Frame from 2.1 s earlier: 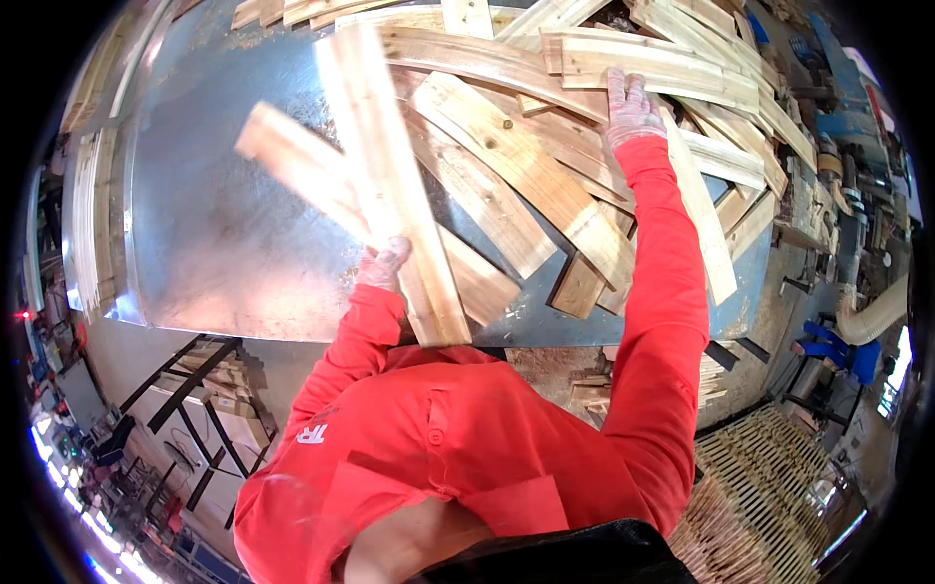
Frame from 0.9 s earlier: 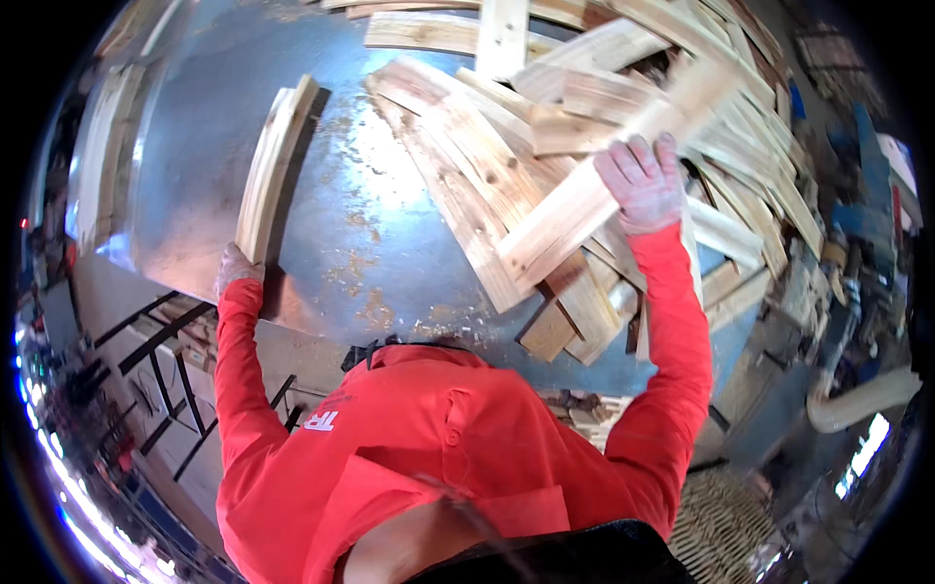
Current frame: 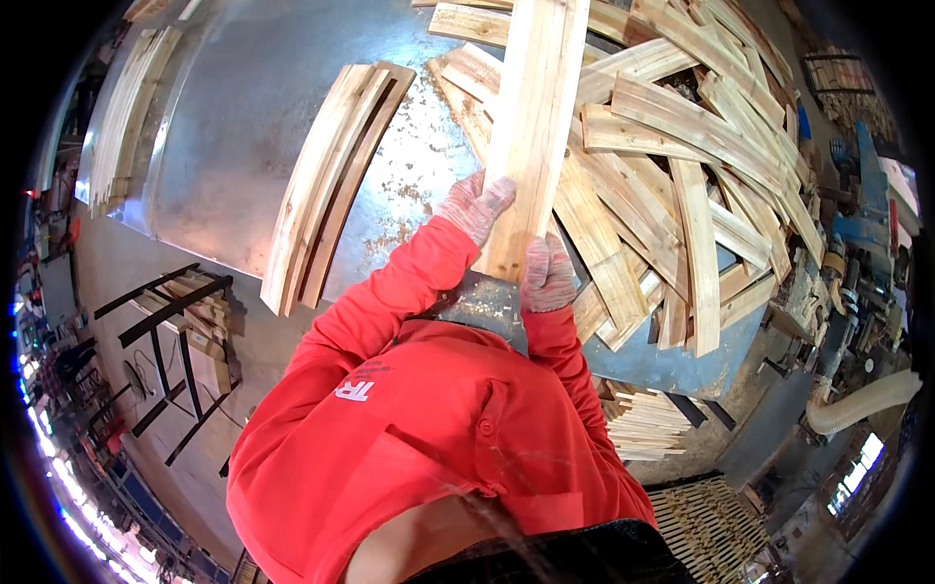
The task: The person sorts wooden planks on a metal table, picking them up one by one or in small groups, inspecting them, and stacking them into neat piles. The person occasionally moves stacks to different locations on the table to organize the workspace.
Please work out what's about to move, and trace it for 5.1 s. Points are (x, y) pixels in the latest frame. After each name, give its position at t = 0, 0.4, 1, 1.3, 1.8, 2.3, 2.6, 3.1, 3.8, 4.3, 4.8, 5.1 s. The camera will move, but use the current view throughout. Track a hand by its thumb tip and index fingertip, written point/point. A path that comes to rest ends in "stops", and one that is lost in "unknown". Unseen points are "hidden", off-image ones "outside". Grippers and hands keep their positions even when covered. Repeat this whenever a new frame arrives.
bundle of wooden planks: (329, 178) (329, 178) (329, 178) (329, 178) (329, 178) (329, 178) (332, 171) (298, 150) (335, 144) (351, 157) (331, 175) (329, 166)
wide pale plank: (535, 117) outside (397, 35) (437, 93) (428, 132) (429, 120) outside hidden hidden hidden hidden hidden
knotty yellowish plank: (592, 234) (592, 234) (592, 234) (592, 234) (592, 234) (592, 234) (592, 234) (545, 163) (374, 196) (374, 173) (352, 176) (348, 157)
knotty pinkish plank: (467, 117) (467, 117) (467, 117) (467, 117) (467, 117) (467, 117) (467, 117) (467, 117) (467, 117) (465, 136) (463, 152) (353, 157)
left hand: (512, 185)/(513, 182) (383, 190)/(334, 158) (361, 81)/(337, 52) (416, 60)/(412, 48) (388, 84)/(396, 68) (398, 87)/(403, 73) (349, 231)/(294, 193) (284, 246)/(257, 219) (371, 204)/(367, 199) (370, 189)/(371, 190) (356, 195)/(326, 192) (355, 225)/(295, 198)
right hand: (531, 249)/(532, 234) (558, 63)/(550, 75) (494, 164)/(506, 142) (515, 260)/(507, 244) (516, 275)/(508, 253) (498, 257)/(494, 253) outside/(512, 8) (591, 249)/(630, 204) (402, 227)/(449, 180) (393, 268)/(430, 221) (487, 256)/(499, 211) (354, 292)/(356, 252)

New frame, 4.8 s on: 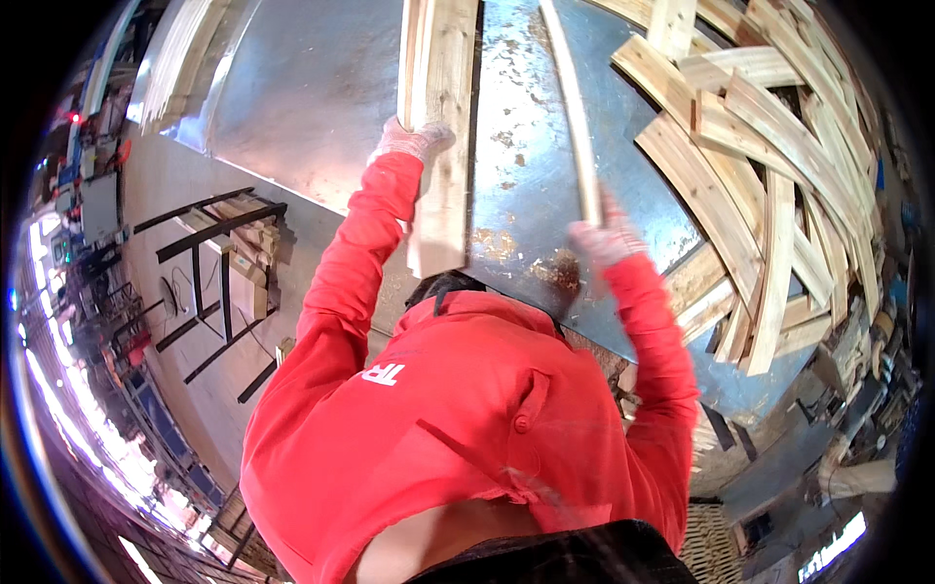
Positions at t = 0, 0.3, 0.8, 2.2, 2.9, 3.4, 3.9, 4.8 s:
bundle of wooden planks: (427, 102) (429, 90) (357, 93) (194, 31) (249, 19) stops
knotty yellowish plank: (447, 109) (446, 89) (402, 87) hidden hidden hidden hidden hidden
knotty pinkish plank: (574, 109) (459, 87) (425, 84) hidden hidden hidden hidden hidden
tan wooden plank: hidden hidden hidden hidden (615, 183) (589, 243) (588, 221) (561, 237)
plank with dark knots: hidden hidden hidden hidden hidden (615, 164) (590, 210) (598, 187)
pale wooden plank: hidden hidden hidden hidden hidden (771, 147) (782, 155) (569, 210)
left hand: (446, 131)/(411, 123) (441, 162)/(377, 122) (387, 124)/(412, 118) (220, 55)/(209, 45) (605, 222)/(604, 215) (552, 187)/(575, 189) (579, 214)/(583, 206) (528, 168)/(550, 160)
right hand: (576, 224)/(594, 181) (424, 232)/(433, 191) (410, 196)/(446, 136) (415, 146)/(421, 133) (642, 189)/(657, 164) (674, 214)/(667, 202) (768, 177)/(773, 125) (646, 101)/(628, 33)

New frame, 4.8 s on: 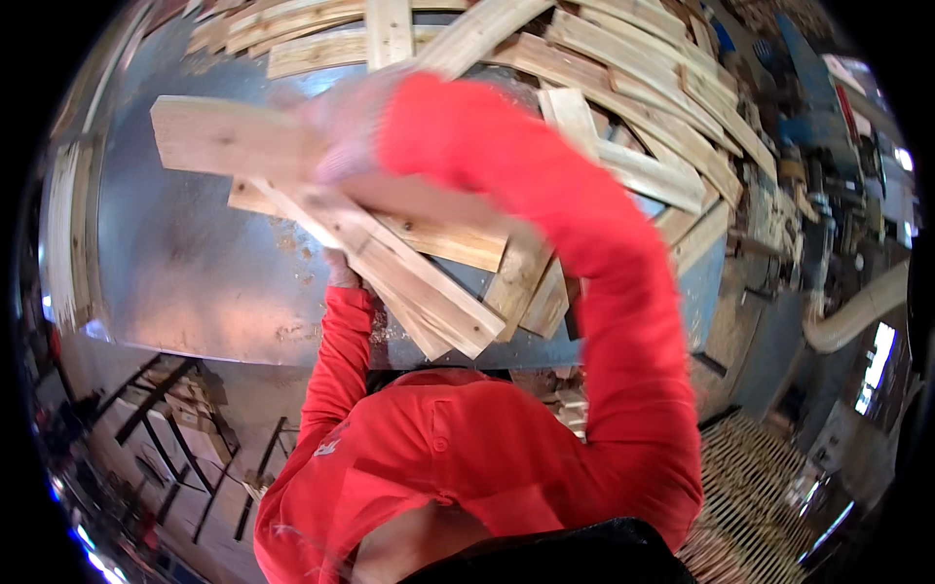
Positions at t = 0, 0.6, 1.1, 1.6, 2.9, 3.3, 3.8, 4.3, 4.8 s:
tan wooden plank: (387, 292) (375, 266) (319, 287) (323, 294) (181, 254) (163, 281) (135, 231) (75, 229) (87, 232)
plank with dark knots: (402, 229) (370, 254) (334, 268) (329, 286) (188, 249) (169, 275) (141, 227) (78, 226) (90, 233)
pale wooden plank: (387, 263) (385, 275) (354, 244) (339, 270) (207, 234) (186, 265) (154, 218) (82, 222) (92, 233)
smooth pinkish plank: (329, 158) (401, 225) (389, 237) (432, 239) (337, 214) stops
light wooden plank: hidden (576, 177) hidden hidden (234, 247) (180, 269) (151, 219) (84, 221) (95, 235)
left hand: (323, 250)/(354, 225) (357, 231)/(369, 227) (328, 187)/(310, 192) (342, 231)/(292, 197) (246, 295)/(203, 269) (190, 288)/(208, 264) (202, 255)/(169, 249) (98, 252)/(84, 256) (133, 221)/(123, 209)
right hand: (335, 154)/(305, 98) (564, 242)/(602, 204) (362, 218)/(362, 191) (429, 176)/(426, 171) (251, 171)/(265, 178) (229, 252)/(237, 237) (219, 295)/(219, 268) (228, 296)/(226, 281) (481, 273)/(508, 257)

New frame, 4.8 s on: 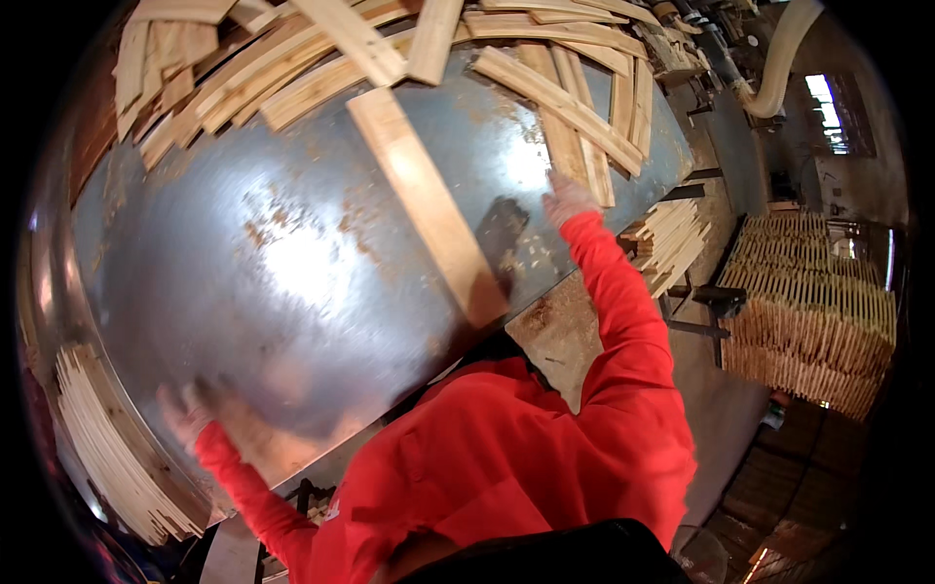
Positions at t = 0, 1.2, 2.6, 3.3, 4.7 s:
bundle of knotty planks: (562, 117) (498, 197) (561, 183) (540, 177) (369, 342)
tan wooden plank: (640, 105) (640, 105) (663, 120) (546, 181) (365, 339)
knotty golden plank: (621, 102) (621, 102) (621, 102) (621, 105) (594, 192)
left hand: (180, 394)/(161, 392) (492, 204)/(467, 194) (556, 192)/(534, 196) (540, 188)/(495, 188) (353, 343)/(303, 347)
right hand: (531, 188)/(537, 167) (563, 197)/(574, 163) (639, 144)/(641, 138) (591, 143)/(616, 126) (610, 236)/(577, 218)

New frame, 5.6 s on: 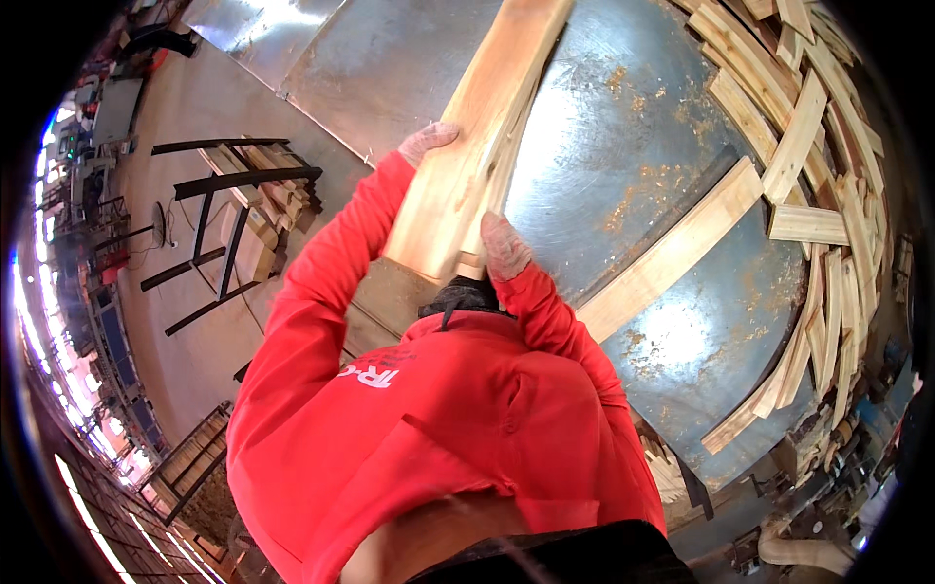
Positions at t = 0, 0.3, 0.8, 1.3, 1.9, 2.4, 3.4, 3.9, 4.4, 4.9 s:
bundle of knotty planks: (479, 139) (516, 117) (510, 122) (515, 123) (442, 52) (389, 63) outside (286, 3) stops
knotty golden plank: (470, 134) (526, 122) (520, 130) (543, 137) hidden hidden hidden hidden hidden hidden
reddish-edged plank: hidden hidden hidden (507, 126) (481, 53) (481, 53) (474, 74) (150, 224) (225, 168) hidden
left hand: (451, 126)/(486, 127) (510, 144)/(474, 98) (467, 150)/(466, 131) (419, 106)/(427, 106) (381, 71)/(381, 65) (352, 76)/(372, 82) (267, 27)/(258, 7) (168, 210)/(171, 210) (234, 174)/(236, 177) (260, 202)/(254, 195)
right hand: (482, 221)/(479, 196) (556, 190)/(567, 179) (477, 150)/(541, 126) (528, 158)/(602, 162) (415, 63)/(481, 54) (377, 58)/(410, 54) (444, 112)/(491, 95) (220, 213)/(202, 207) (285, 208)/(283, 194) (574, 235)/(639, 266)

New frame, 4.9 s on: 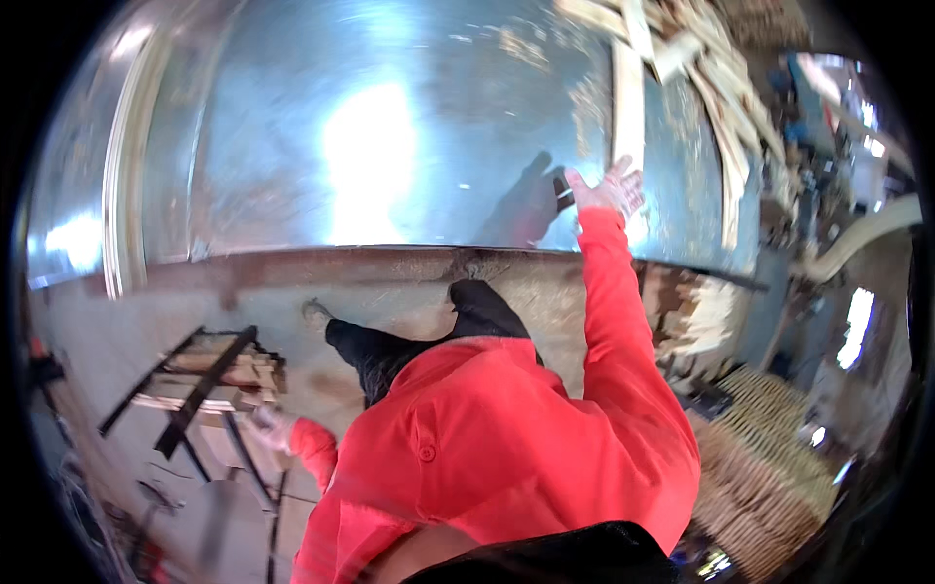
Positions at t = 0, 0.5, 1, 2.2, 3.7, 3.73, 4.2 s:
smooth pinkish plank: (628, 117) (705, 183) (636, 91) hidden hidden hidden hidden
light wooden plank: hidden hidden hidden hidden outside outside (533, 64)
pale plank with small knot: hidden hidden hidden hidden (615, 31) (614, 33) (568, 45)
left hand: (255, 395)/(242, 395) (606, 180)/(595, 130) (616, 124)/(597, 121) outside outside outside (566, 94)/(552, 89)
right hand: (574, 182)/(632, 167) (699, 205)/(654, 185) (648, 169)/(607, 159) (552, 37)/(547, 29) (645, 110)/(655, 80) (651, 114)/(659, 83) (614, 124)/(606, 91)

